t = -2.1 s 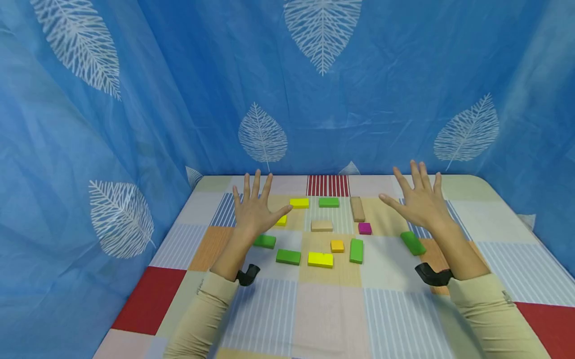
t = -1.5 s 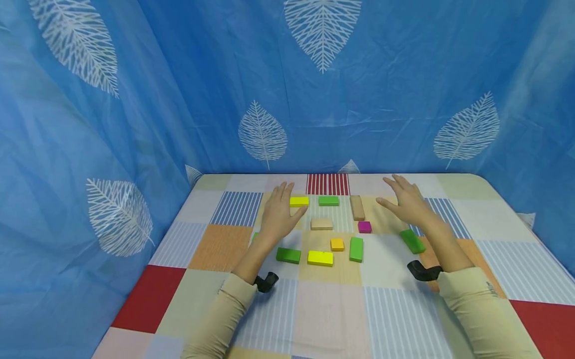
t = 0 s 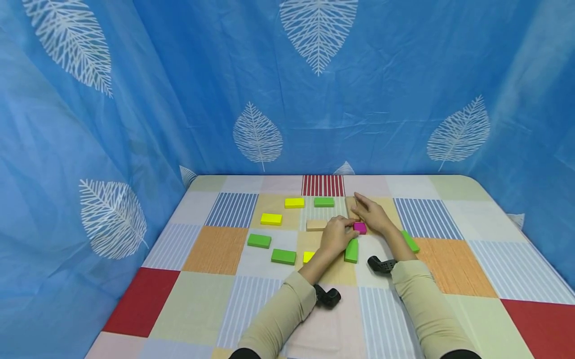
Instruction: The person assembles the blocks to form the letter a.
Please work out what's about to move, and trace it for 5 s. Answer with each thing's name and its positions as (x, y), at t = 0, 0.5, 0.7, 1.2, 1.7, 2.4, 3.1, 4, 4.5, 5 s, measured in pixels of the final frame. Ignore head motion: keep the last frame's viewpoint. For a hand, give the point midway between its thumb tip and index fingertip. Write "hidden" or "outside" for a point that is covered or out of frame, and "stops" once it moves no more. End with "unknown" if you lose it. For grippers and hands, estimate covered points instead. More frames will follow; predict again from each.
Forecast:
green rectangular block: (351, 250) (351, 250) (351, 250) (351, 250) (351, 250) (351, 250) (351, 250) (361, 257) (360, 255) (358, 251)
left hand: (360, 227) (355, 229) (354, 229) (354, 230) (354, 229) (349, 234) (331, 236) (366, 257) (362, 254) (359, 250)
right hand: (357, 199) (356, 201) (357, 203) (357, 206) (357, 207) (358, 212) unknown

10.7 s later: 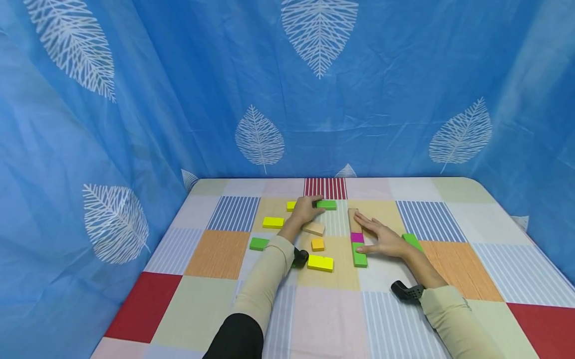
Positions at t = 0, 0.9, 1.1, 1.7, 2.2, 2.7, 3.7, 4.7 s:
green rectangular block: (326, 205) (337, 208) stops
yellow rectangular block: (292, 206) (292, 206) (292, 206) (292, 206) (292, 206) (300, 207) (308, 204) (318, 209)
left hand: (327, 202) (338, 207) (339, 208) (339, 208) (336, 203) (307, 192) (306, 205) (316, 208)

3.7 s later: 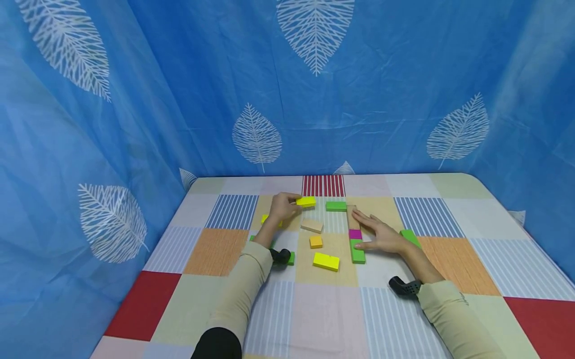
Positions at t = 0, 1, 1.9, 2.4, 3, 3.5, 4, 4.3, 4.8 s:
yellow rectangular block: (305, 201) (315, 206) stops
plain wooden block: (313, 226) (313, 226) (313, 226) (313, 226) (313, 226) (322, 231) (335, 235) stops
left hand: (304, 202) (314, 206) (314, 206) (314, 205) (313, 221) (321, 231) (334, 234) stops

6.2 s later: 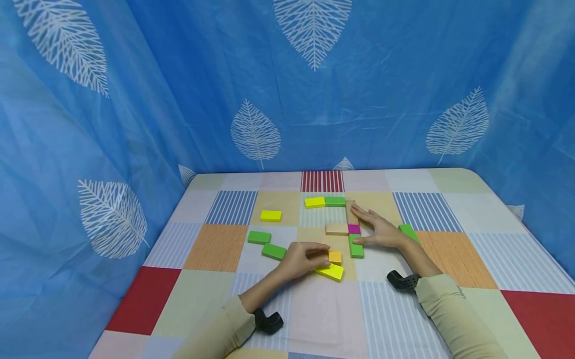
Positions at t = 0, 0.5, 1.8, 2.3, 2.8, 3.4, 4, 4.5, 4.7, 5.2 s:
yellow rectangular block: (331, 271) (330, 269) (314, 228) stops
left hand: (333, 258) (328, 266) (311, 228) stops

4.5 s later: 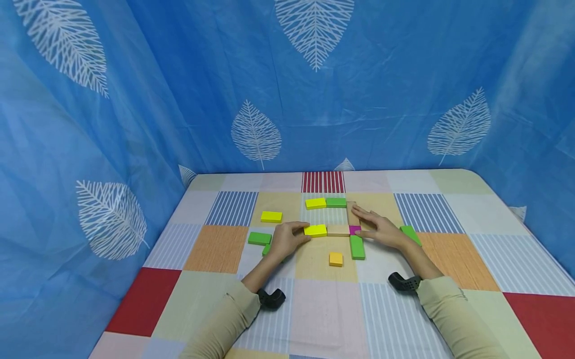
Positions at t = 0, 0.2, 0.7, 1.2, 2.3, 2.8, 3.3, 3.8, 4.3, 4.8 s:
yellow rectangular block: (271, 216) (271, 216) (271, 216) (271, 216) (272, 216) (276, 219) (280, 235) (285, 240) (286, 242) (296, 242)
green rectangular block: (260, 238) (260, 238) (260, 238) (260, 238) (260, 238) (260, 238) (269, 258) (273, 264) stops
green rectangular block: (267, 250) (267, 250) (267, 250) (267, 250) (267, 250) (267, 250) (279, 267) (281, 276) stops
left hand: (312, 230) (312, 231) (312, 230) (313, 231) (272, 214) (272, 222) (280, 238) (288, 240) (290, 243) (300, 243)

